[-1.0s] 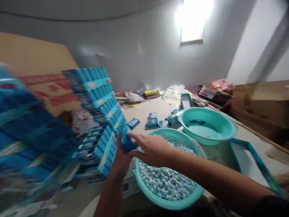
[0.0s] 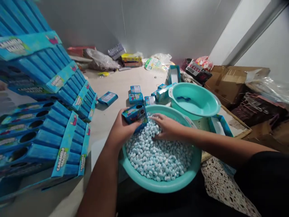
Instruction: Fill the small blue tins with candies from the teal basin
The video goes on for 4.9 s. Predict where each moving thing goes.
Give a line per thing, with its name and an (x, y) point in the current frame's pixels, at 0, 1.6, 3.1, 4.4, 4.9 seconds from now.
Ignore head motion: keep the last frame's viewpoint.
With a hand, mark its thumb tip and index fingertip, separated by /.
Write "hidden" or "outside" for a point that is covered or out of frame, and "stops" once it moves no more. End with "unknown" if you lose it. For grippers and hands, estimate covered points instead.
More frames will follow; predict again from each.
small blue candy tin: (136, 116) (147, 114) (162, 116) stops
left hand: (144, 120)/(134, 109) (150, 120)/(141, 109) (160, 124)/(161, 113) (161, 124)/(163, 113) unknown

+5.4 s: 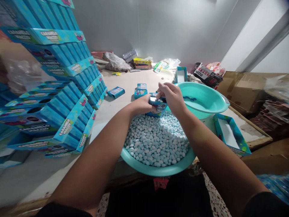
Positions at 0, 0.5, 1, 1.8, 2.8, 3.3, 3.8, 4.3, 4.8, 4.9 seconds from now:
small blue candy tin: (157, 105) (158, 106) (156, 106) (156, 106) (150, 95) (146, 90) stops
right hand: (159, 82)/(159, 93) (155, 90)/(158, 98) (159, 86)/(160, 94) (167, 78)/(162, 91) (163, 94)/(161, 95) (128, 145)/(132, 122) (145, 122)/(145, 110) (145, 123)/(142, 106) (148, 123)/(147, 110) (148, 124)/(148, 111)

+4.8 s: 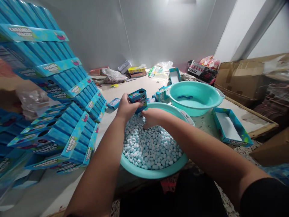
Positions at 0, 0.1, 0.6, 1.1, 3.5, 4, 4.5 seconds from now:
small blue candy tin: (138, 100) (138, 100) (140, 101) (138, 100) (151, 109) stops
handful of pale blue candies: hidden hidden hidden (151, 118) (158, 93) stops
left hand: (142, 104)/(135, 98) (142, 104)/(135, 97) (143, 105)/(136, 98) (142, 104)/(134, 97) (152, 116)/(150, 105) unknown
right hand: (145, 129)/(143, 116) (145, 129)/(144, 117) (148, 127)/(148, 122) (144, 117)/(146, 118) (155, 84)/(158, 87) stops

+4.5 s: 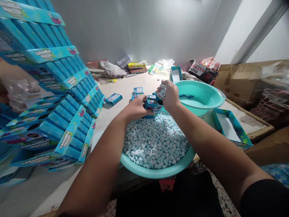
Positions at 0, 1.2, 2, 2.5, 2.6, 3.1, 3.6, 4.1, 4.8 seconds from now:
small blue candy tin: (153, 106) (154, 105) (154, 106) (151, 104) (150, 105) (151, 104) (147, 103) (146, 95) (144, 94)
left hand: (154, 113)/(153, 102) (155, 114)/(153, 103) (154, 114)/(153, 103) (152, 111)/(150, 99) (152, 110)/(150, 99) (153, 109)/(149, 99) (150, 108)/(151, 98) (149, 100)/(143, 91) (148, 98)/(140, 89)
right hand: (162, 80)/(163, 84) (160, 80)/(160, 87) (157, 80)/(158, 88) (156, 80)/(159, 89) (156, 81)/(158, 90) (155, 78)/(154, 89) (145, 87)/(142, 91) (156, 84)/(154, 82) (154, 82)/(150, 85)

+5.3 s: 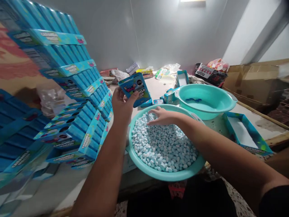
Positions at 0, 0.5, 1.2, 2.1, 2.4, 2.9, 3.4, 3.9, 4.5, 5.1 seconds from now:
small blue candy tin: (135, 90) (108, 120) (108, 121) (118, 128) stops
left hand: (138, 92)/(128, 88) (104, 116)/(102, 110) (109, 116)/(104, 109) (112, 111)/(113, 116) (115, 113)/(114, 118) (107, 112)/(103, 111) (108, 112)/(105, 111) (104, 112)/(104, 112) (105, 113)/(105, 113) (108, 114)/(107, 113)
right hand: (147, 125)/(148, 114) (142, 132)/(144, 120) (133, 147)/(126, 135) (135, 147)/(128, 134) (136, 147)/(126, 134) (137, 147)/(132, 136) (142, 140)/(138, 138) (144, 137)/(143, 135) (145, 133)/(143, 132) (148, 132)/(143, 132)

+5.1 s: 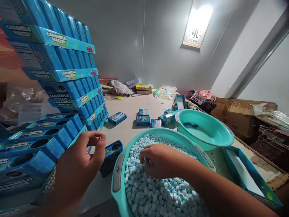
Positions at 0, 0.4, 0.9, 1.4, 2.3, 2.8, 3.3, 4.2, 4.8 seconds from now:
left hand: (102, 138)/(100, 136) (104, 138)/(102, 137) (102, 138)/(99, 136) (101, 138)/(98, 136) (102, 138)/(100, 137) (102, 137)/(99, 136) (103, 138)/(102, 137) (102, 139)/(102, 139) (95, 143)/(95, 141)
right hand: (149, 168)/(141, 165) (149, 163)/(144, 162) (149, 162)/(147, 163) (147, 161)/(147, 163) (144, 160)/(147, 162) (143, 157)/(140, 159) (146, 154)/(146, 158) (140, 157)/(148, 158) (144, 188)/(137, 176)

